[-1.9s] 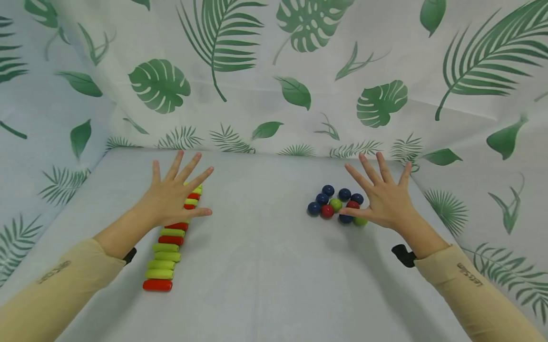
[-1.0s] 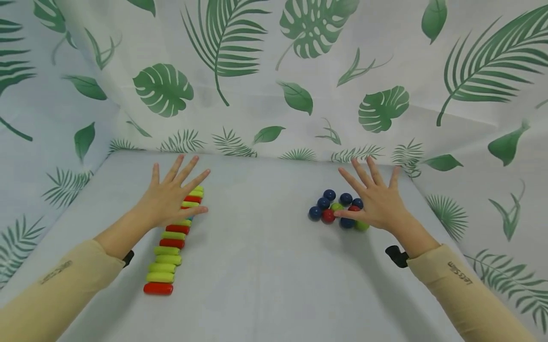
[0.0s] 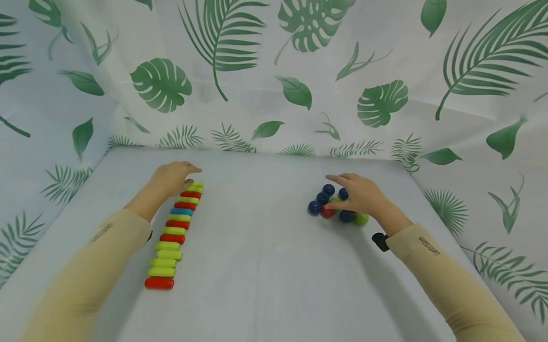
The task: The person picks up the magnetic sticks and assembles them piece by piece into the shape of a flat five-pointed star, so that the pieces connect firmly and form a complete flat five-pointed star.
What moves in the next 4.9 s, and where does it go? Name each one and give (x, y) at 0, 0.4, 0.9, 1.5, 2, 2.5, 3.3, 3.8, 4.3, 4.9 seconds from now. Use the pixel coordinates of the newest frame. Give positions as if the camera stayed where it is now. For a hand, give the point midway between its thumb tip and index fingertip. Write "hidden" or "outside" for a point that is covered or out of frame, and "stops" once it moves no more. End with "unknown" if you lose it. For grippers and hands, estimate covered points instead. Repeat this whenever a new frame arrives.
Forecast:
yellow-green magnetic stick: (195, 184) (195, 184) (195, 184) (197, 184) (198, 183) (209, 185) (225, 198) (238, 207) (248, 207) (249, 207)
dark blue magnetic ball: (314, 207) (314, 207) (314, 207) (314, 206) (313, 206) (303, 205) (279, 198) (271, 196) (262, 197) (260, 197)
left hand: (206, 178) (202, 178) (203, 179) (203, 181) (204, 182) (216, 183) (234, 197) (247, 205) (257, 204) (258, 205)
right hand: (336, 193) (330, 199) (325, 204) (322, 206) (321, 207) (311, 205) (288, 198) (280, 195) (272, 195) (270, 195)

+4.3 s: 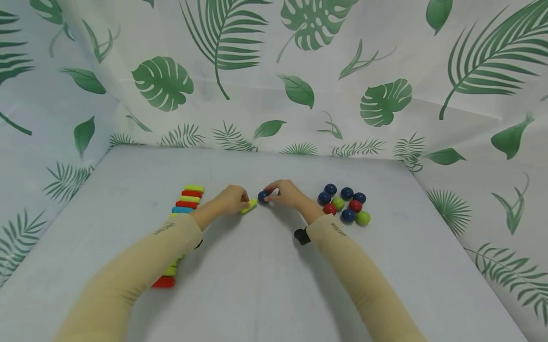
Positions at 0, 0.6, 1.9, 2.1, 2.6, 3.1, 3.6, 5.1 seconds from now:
yellow-green magnetic stick: (249, 206) (251, 207) (264, 212) (267, 213) (272, 211) stops
yellow-green magnetic stick: (194, 188) (194, 188) (194, 188) (194, 188) (194, 188) (197, 188) (199, 188) (250, 197)
left hand: (258, 204) (260, 204) (250, 200) (227, 187) (206, 183) (205, 187) (207, 186) (258, 196)

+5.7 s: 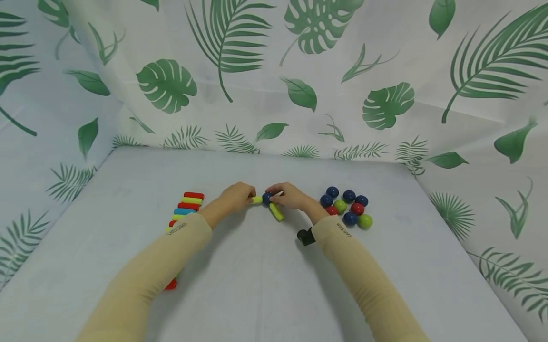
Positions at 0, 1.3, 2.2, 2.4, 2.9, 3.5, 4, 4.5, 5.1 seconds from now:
yellow-green magnetic stick: (276, 212) (274, 205) (267, 204) stops
dark blue magnetic ball: (267, 199) (259, 199) (253, 202) stops
yellow-green magnetic stick: (255, 199) (251, 206) (245, 219) stops
dark blue magnetic ball: (326, 200) (326, 200) (326, 200) (326, 202) (324, 201) (301, 203) (282, 206) stops
right hand: (277, 195) (287, 191) (329, 194) (334, 195) (331, 199) (310, 201) (294, 203) stops

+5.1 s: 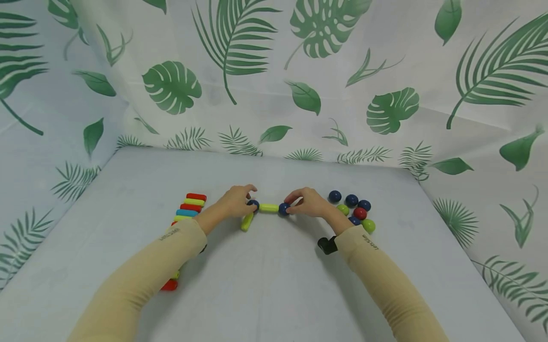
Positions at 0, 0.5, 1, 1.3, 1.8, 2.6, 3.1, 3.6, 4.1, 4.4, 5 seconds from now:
yellow-green magnetic stick: (269, 207) (268, 206) (258, 204) (256, 208) (255, 210) (255, 211) (252, 214) stops
dark blue magnetic ball: (253, 206) (254, 207) (254, 218) (256, 222) (257, 225) (255, 226) (253, 230) stops
yellow-green magnetic stick: (247, 221) (249, 223) (266, 228) (270, 228) (273, 229) (270, 231) stops
dark blue magnetic ball: (283, 209) (283, 206) (262, 194) (256, 195) (254, 197) (255, 198) (252, 201) stops
red magnetic stick: (196, 197) (196, 197) (196, 197) (196, 197) (196, 197) (198, 197) (203, 195) (241, 183) (266, 189) (266, 193) (265, 195)
left hand: (267, 201) (265, 205) (264, 217) (265, 221) (266, 224) (205, 196) (210, 193) (247, 184) (273, 189) (273, 193) (273, 196)
right hand: (295, 206) (297, 203) (299, 206) (295, 213) (287, 231) (284, 233) stops

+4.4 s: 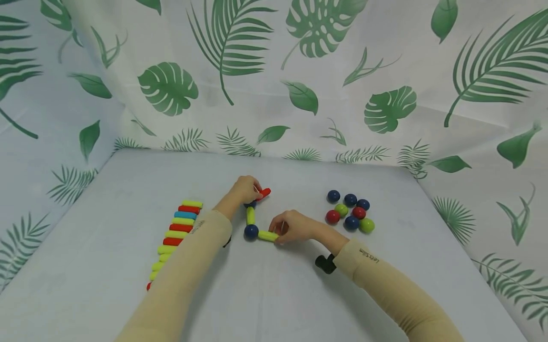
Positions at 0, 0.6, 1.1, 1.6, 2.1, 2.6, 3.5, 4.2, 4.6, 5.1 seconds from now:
red magnetic ball: (332, 217) (332, 217) (332, 217) (332, 217) (332, 217) (332, 217) (318, 214) (282, 199) (273, 195) (272, 195)
left hand: (271, 194) (271, 196) (269, 196) (265, 198) (264, 199) (262, 202) (259, 204) (264, 206) stops
right hand: (282, 238) (283, 237) (282, 236) (285, 233) (309, 216) (334, 211) (327, 214) (293, 198) (283, 194) (283, 194)

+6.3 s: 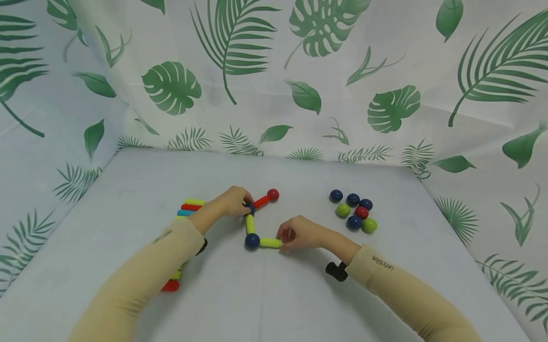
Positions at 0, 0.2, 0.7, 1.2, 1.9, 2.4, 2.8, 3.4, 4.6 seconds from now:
yellow-green magnetic stick: (250, 224) (251, 228) (260, 240) (271, 243) stops
dark blue magnetic ball: (252, 242) (257, 246) (276, 250) (290, 244) stops
yellow-green magnetic stick: (271, 243) (275, 244) (288, 237) (292, 228) stops
dark blue magnetic ball: (250, 209) (247, 213) (246, 230) (254, 241) stops
red magnetic stick: (261, 201) (258, 204) (247, 214) hidden hidden (244, 226) stops
red magnetic ball: (273, 195) (268, 195) (248, 202) (240, 212) stops
yellow-green magnetic stick: (194, 202) (194, 202) (194, 202) (194, 202) (194, 202) (194, 202) (194, 202) (200, 201) (245, 199)
left hand: (261, 208) (259, 212) (254, 230) (262, 241) (260, 242) (246, 218) (205, 196) (206, 199) (252, 199)
right hand: (289, 245) (291, 244) (300, 233) (302, 224) (305, 228) (308, 229) (306, 228) stops

